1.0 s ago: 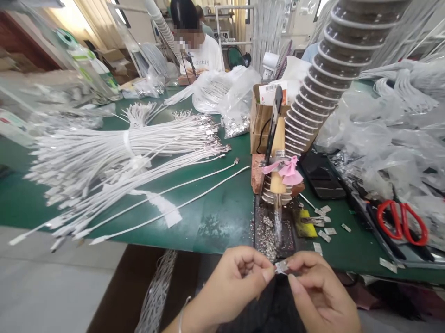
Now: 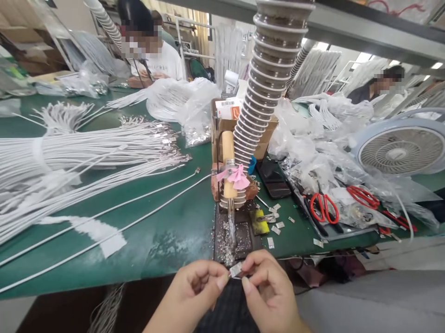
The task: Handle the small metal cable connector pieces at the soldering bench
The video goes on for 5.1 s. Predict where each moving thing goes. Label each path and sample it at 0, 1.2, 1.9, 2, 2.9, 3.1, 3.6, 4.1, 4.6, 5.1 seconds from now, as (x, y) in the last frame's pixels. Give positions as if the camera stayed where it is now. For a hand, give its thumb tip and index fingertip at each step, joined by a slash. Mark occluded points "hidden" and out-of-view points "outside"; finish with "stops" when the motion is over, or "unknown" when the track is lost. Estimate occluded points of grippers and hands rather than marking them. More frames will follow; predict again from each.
small metal connector on a white cable: (236, 269) (237, 255) (239, 252) (238, 253) (242, 254) (239, 254) (240, 254) (238, 266) (238, 274) (237, 267)
left hand: (230, 271)/(226, 283) (228, 263)/(227, 271) (227, 261)/(227, 269) (230, 261)/(229, 269) (232, 261)/(230, 269) (233, 262)/(230, 269) (233, 264)/(231, 269) (231, 273)/(231, 283) (219, 287)/(231, 284) (218, 281)/(228, 274)
right hand: (248, 279)/(250, 290) (246, 264)/(251, 275) (245, 264)/(248, 272) (246, 264)/(248, 272) (246, 266)/(248, 277) (245, 266)/(249, 277) (244, 266)/(247, 276) (246, 278)/(247, 288) (249, 278)/(253, 292) (246, 278)/(248, 288)

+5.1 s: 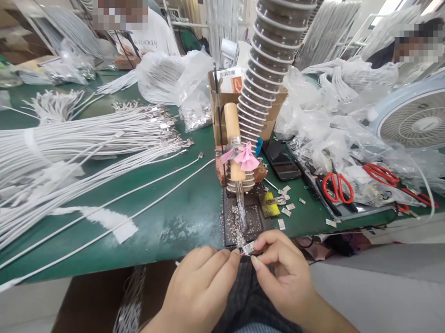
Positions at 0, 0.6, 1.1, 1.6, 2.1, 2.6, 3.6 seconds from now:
small metal connector on a white cable: (248, 249) (250, 236) (249, 237) (250, 237) (249, 236) (249, 236) (252, 271)
left hand: (230, 263)/(240, 256) (228, 249)/(240, 245) (230, 250)/(239, 245) (228, 248)/(239, 243) (230, 250)/(240, 244) (229, 249)/(239, 243) (232, 288)/(240, 276)
right hand: (258, 259)/(261, 268) (256, 246)/(258, 254) (256, 247)/(258, 256) (257, 247)/(259, 256) (257, 247)/(257, 255) (257, 248)/(257, 256) (265, 287)/(265, 298)

